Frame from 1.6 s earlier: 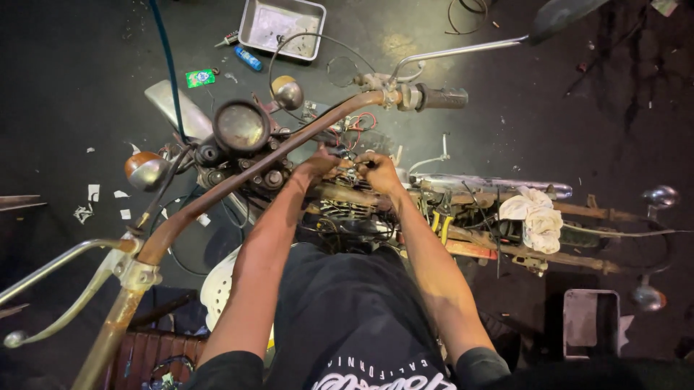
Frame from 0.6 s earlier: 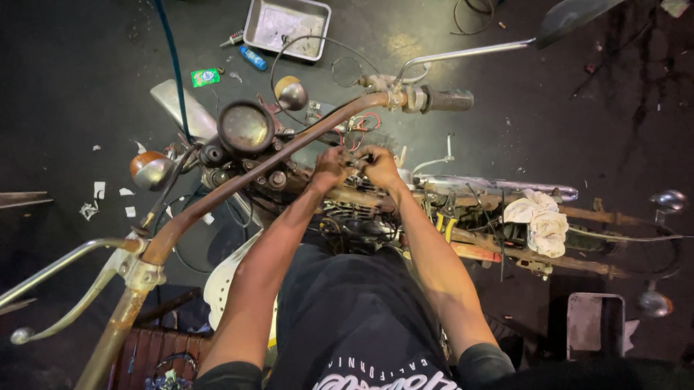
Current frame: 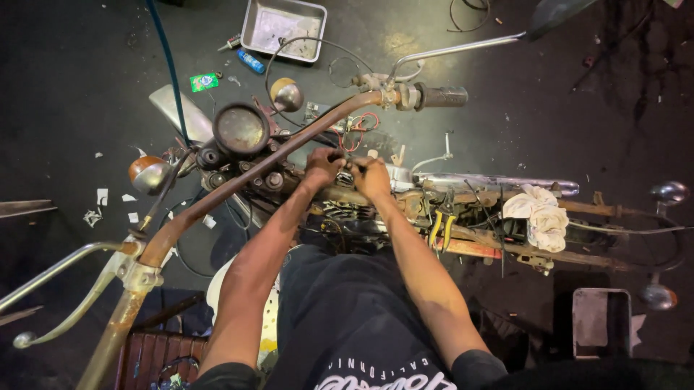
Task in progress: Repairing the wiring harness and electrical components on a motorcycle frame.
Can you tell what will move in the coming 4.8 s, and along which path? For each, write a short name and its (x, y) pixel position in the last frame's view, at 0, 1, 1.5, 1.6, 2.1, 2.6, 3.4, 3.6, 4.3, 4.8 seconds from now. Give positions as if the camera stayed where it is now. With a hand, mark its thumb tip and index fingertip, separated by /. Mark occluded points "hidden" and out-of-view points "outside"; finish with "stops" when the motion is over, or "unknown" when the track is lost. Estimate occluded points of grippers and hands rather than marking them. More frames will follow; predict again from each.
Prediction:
black electrical tape roll: (361, 169) (350, 167) (350, 173) (348, 175) (342, 170) (354, 170) (347, 165) (358, 171) (348, 168) (355, 168)
right hand: (348, 169)/(347, 164) (337, 169)/(340, 155) (350, 176)/(342, 166) (352, 176)/(341, 168) (350, 164)/(347, 151) (346, 170)/(347, 162) (352, 154)/(354, 153) (337, 171)/(345, 161) (346, 165)/(343, 162) (342, 172)/(348, 161)

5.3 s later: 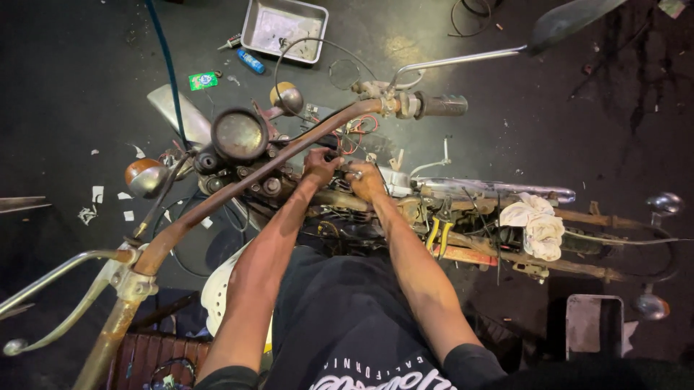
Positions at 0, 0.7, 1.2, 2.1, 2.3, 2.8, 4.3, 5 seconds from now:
black electrical tape roll: (351, 175) (346, 175) (353, 173) (345, 175) (353, 176) (354, 176) (362, 174) (392, 190)
left hand: (337, 157)/(334, 155) (335, 158)/(333, 160) (337, 158)/(337, 159) (332, 157)/(329, 156) (337, 158)/(329, 157) (338, 156)/(333, 154) (341, 170)/(343, 169) (346, 169)/(347, 171)
right hand: (343, 177)/(340, 169) (343, 162)/(346, 153) (343, 175)/(341, 167) (343, 163)/(349, 154) (337, 182)/(346, 166) (347, 178)/(346, 167) (345, 175)/(346, 172) (348, 181)/(352, 181)

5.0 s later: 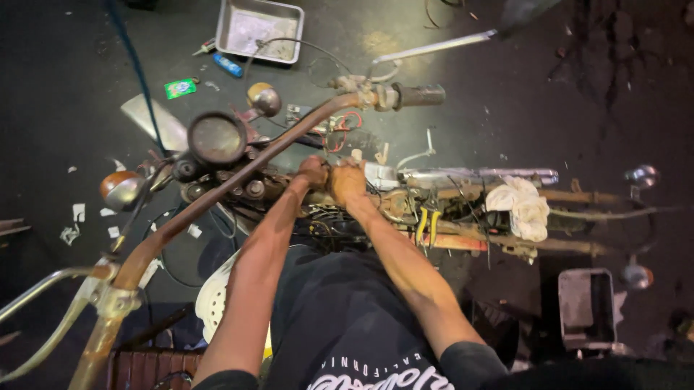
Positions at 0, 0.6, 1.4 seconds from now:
black electrical tape roll: (373, 184) (397, 194) (398, 197)
left hand: (327, 166)/(328, 168) (320, 163)/(321, 161) (315, 178)/(319, 164)
right hand: (328, 178)/(332, 177) (391, 214)/(392, 201) (339, 177)/(336, 170)

